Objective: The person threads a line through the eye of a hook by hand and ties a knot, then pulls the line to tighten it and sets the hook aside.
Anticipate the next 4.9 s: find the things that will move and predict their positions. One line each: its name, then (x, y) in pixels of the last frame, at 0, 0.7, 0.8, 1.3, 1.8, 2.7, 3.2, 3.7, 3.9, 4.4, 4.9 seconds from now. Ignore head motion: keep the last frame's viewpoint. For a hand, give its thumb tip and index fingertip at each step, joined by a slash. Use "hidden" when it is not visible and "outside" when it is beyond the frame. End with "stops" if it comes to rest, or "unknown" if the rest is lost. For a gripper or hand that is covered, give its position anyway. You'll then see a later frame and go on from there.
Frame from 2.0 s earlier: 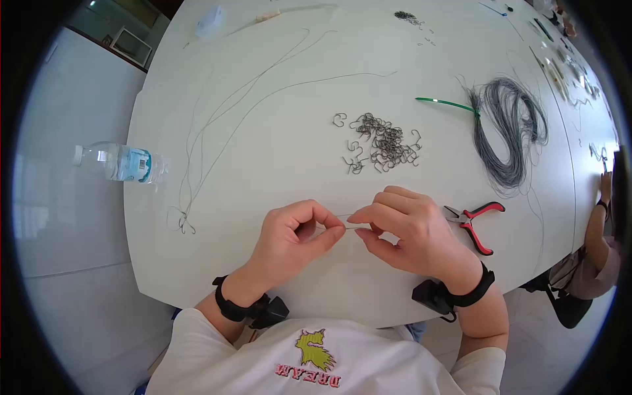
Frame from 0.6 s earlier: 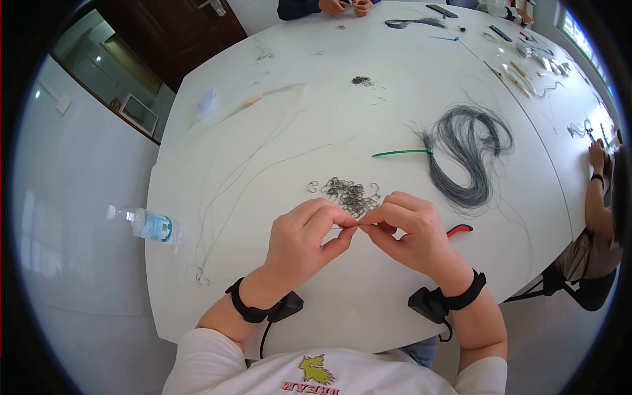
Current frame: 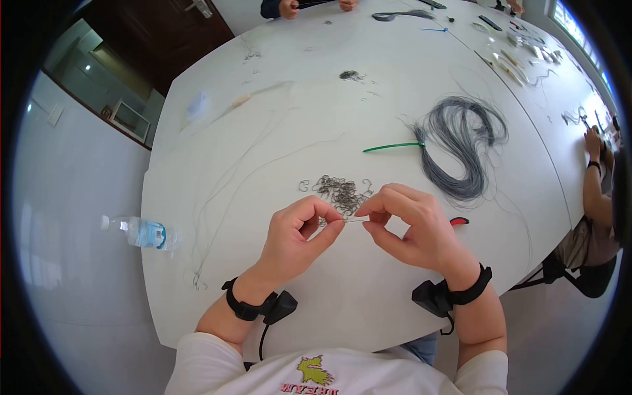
small metal fishing hook: (346, 221) (343, 232) (341, 230) (334, 215) (332, 215) (342, 229) (334, 215) (330, 210) (329, 209) (332, 210) (334, 215)
single strand of gray fishing line: (357, 220) (353, 223) (351, 223) (340, 218) (334, 227) (344, 224) (336, 221) (334, 222) (334, 221) stops
left hand: (338, 223)/(335, 225) (338, 233)/(332, 234) (337, 231)/(330, 231) (325, 216)/(323, 215) (326, 214)/(320, 214) (333, 232)/(331, 231) (327, 217)/(324, 216) (324, 213)/(324, 211) (323, 210)/(325, 209) (326, 214)/(324, 213) (326, 216)/(322, 215)
right hand: (376, 224)/(367, 214) (370, 220)/(371, 217) (366, 219)/(368, 217) (349, 226)/(354, 222) (342, 235)/(350, 235) (351, 223)/(357, 221) (343, 228)/(349, 227) (345, 230)/(345, 229) (345, 233)/(346, 231) (338, 228)/(338, 209) (347, 224)/(347, 219)

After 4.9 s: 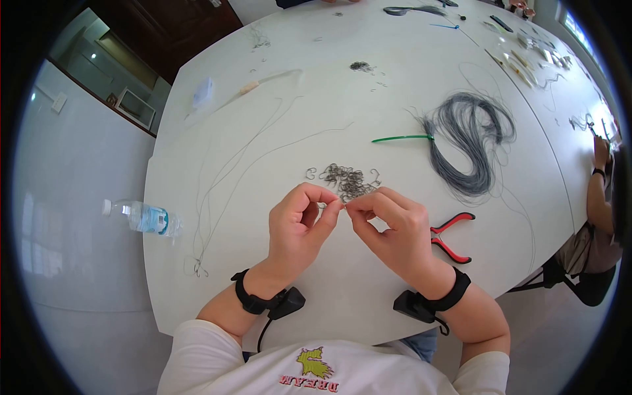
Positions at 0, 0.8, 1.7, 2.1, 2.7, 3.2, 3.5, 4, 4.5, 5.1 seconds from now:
small metal fishing hook: (342, 203) (351, 216) (350, 214) (340, 203) (357, 219) (346, 205) (348, 207) (359, 221) (352, 211) (347, 204)
single strand of gray fishing line: (346, 206) (352, 214) (353, 212) (340, 213) (359, 211) (345, 213) (345, 219) (358, 211) (353, 209) (349, 207)
left hand: (334, 204)/(330, 202) (341, 215)/(340, 214) (342, 215)/(339, 215) (331, 206)/(330, 207) (345, 216)/(347, 218) (339, 208)/(336, 209) (338, 207)/(338, 209) (347, 220)/(348, 222) (345, 216)/(343, 218) (333, 209)/(336, 205)
right hand: (355, 212)/(355, 207) (361, 213)/(359, 209) (355, 210)/(357, 206) (352, 221)/(354, 218) (368, 205)/(371, 202) (354, 220)/(357, 219) (358, 228)/(359, 229) (365, 203)/(369, 200) (359, 209)/(360, 206) (357, 210)/(361, 208)

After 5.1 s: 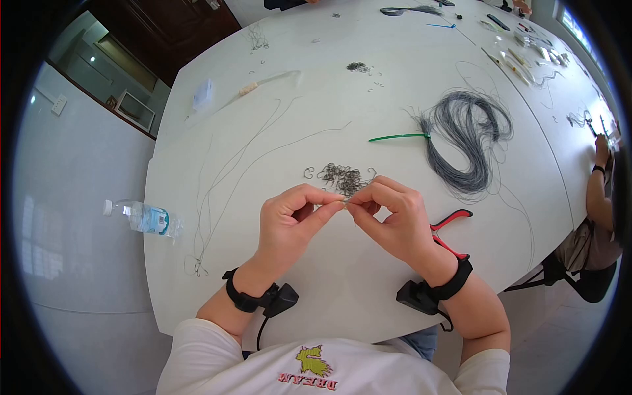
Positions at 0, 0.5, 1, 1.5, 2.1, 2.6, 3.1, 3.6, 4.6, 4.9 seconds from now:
small metal fishing hook: (345, 201) (336, 196) (356, 218) (355, 218) (341, 200) (336, 195) (337, 197) (339, 200) stops
single strand of gray fishing line: (347, 204) (334, 215) (357, 207) (348, 210) (347, 210) (341, 199) stops
left hand: (331, 207)/(333, 202) (328, 199)/(328, 201) (344, 220)/(345, 217) (345, 218)/(347, 218) (335, 201)/(331, 202) (328, 198)/(326, 200) (331, 199)/(328, 201) (331, 200)/(326, 203) (337, 205)/(334, 200) (336, 204)/(332, 203)
right hand: (354, 207)/(358, 206) (345, 230)/(347, 227) (366, 195)/(370, 192) (349, 208)/(351, 204) (344, 219)/(341, 198) (345, 216)/(350, 195) (340, 211)/(341, 204) (345, 206)/(352, 206) (351, 202)/(356, 206) (352, 203)/(357, 206)

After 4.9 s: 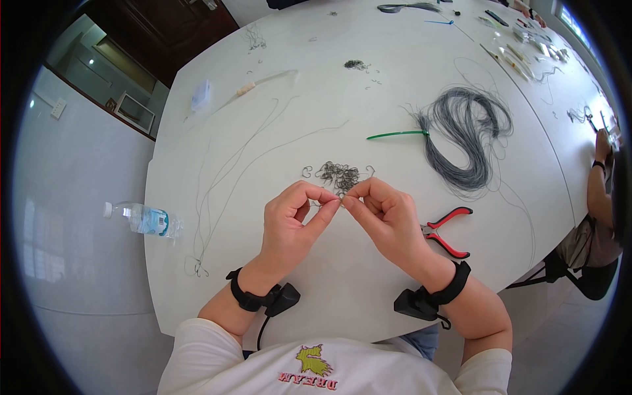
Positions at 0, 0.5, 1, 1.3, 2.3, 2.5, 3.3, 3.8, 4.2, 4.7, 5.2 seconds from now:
small metal fishing hook: (340, 199) (340, 201) (340, 204) (331, 198) (333, 201) (330, 198) (340, 208) (349, 215) (333, 201) (345, 214) (357, 229)
single strand of gray fishing line: (343, 199) (343, 202) (342, 203) (340, 200) (337, 203) (332, 207) (343, 207) (349, 206) (335, 207) (343, 216) (357, 209)
left hand: (334, 203)/(329, 203) (333, 203)/(328, 203) (330, 206)/(329, 205) (322, 201)/(319, 200) (327, 201)/(328, 201) (325, 202)/(324, 201) (332, 209)/(329, 208) (337, 216)/(335, 216) (327, 205)/(323, 207) (337, 214)/(332, 213) (346, 231)/(347, 229)
right hand: (349, 201)/(354, 205) (349, 202)/(355, 206) (349, 204)/(353, 206) (350, 202)/(356, 202) (341, 205)/(346, 208) (338, 215)/(344, 215) (358, 210)/(355, 206) (355, 200)/(359, 196) (346, 213)/(348, 208) (345, 227)/(345, 224) (365, 185)/(369, 184)

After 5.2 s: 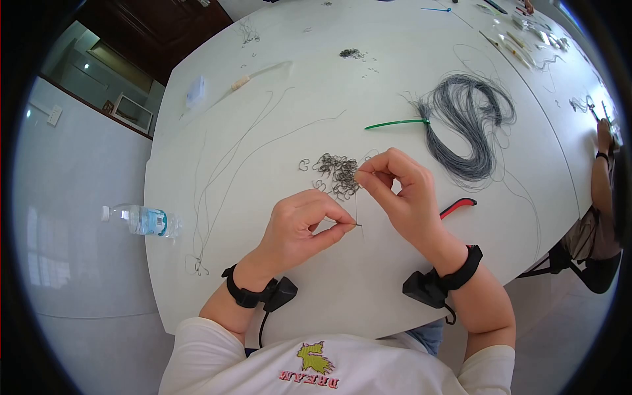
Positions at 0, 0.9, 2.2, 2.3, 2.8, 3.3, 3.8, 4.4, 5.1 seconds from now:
small metal fishing hook: (357, 224) (335, 202) (346, 208) (349, 211) (348, 212) (348, 211) (328, 237) (335, 216) (332, 215)
single strand of gray fishing line: (355, 202) (338, 208) (350, 212) (353, 215) (348, 209) (349, 213) (293, 218) (337, 251) (337, 264)
left hand: (345, 226)/(346, 224) (327, 205)/(325, 203) (337, 209)/(332, 206) (339, 211)/(334, 209) (340, 215)/(338, 211) (339, 213)/(340, 210) (230, 180)/(233, 195) (324, 219)/(323, 215) (321, 219)/(319, 215)
right hand: (363, 177)/(367, 177) (340, 222)/(343, 218) (362, 205)/(356, 199) (357, 205)/(356, 200) (346, 198)/(347, 194) (344, 198)/(346, 200) (334, 236)/(339, 234) (352, 210)/(339, 207) (343, 220)/(345, 223)

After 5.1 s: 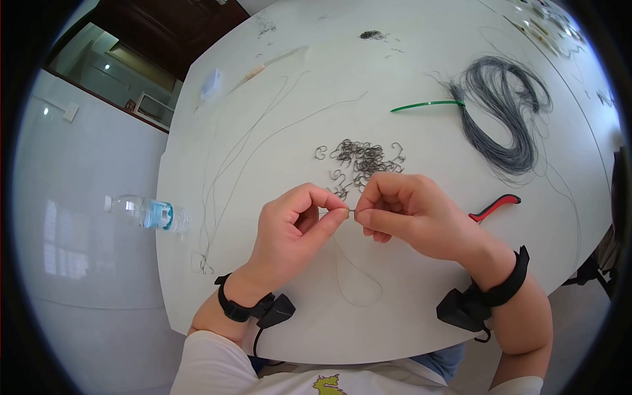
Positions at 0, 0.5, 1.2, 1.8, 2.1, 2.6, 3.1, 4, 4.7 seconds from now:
small metal fishing hook: (351, 210) (344, 205) (312, 173) (319, 174) (314, 171) (309, 171) (301, 168) (334, 212) (338, 207)
single strand of gray fishing line: (354, 272) (359, 275) (414, 119) (438, 125) (452, 129) (452, 132) (452, 132) (472, 185) (475, 183)
left hand: (338, 216)/(335, 211) (333, 206)/(332, 202) (303, 177)/(306, 181) (312, 178)/(316, 179) (309, 176)/(313, 177) (303, 174)/(307, 175) (296, 171)/(299, 172) (328, 215)/(323, 211) (327, 212)/(324, 211)
right hand: (363, 217)/(366, 221) (367, 195)/(367, 198) (573, 87)/(551, 52) unknown

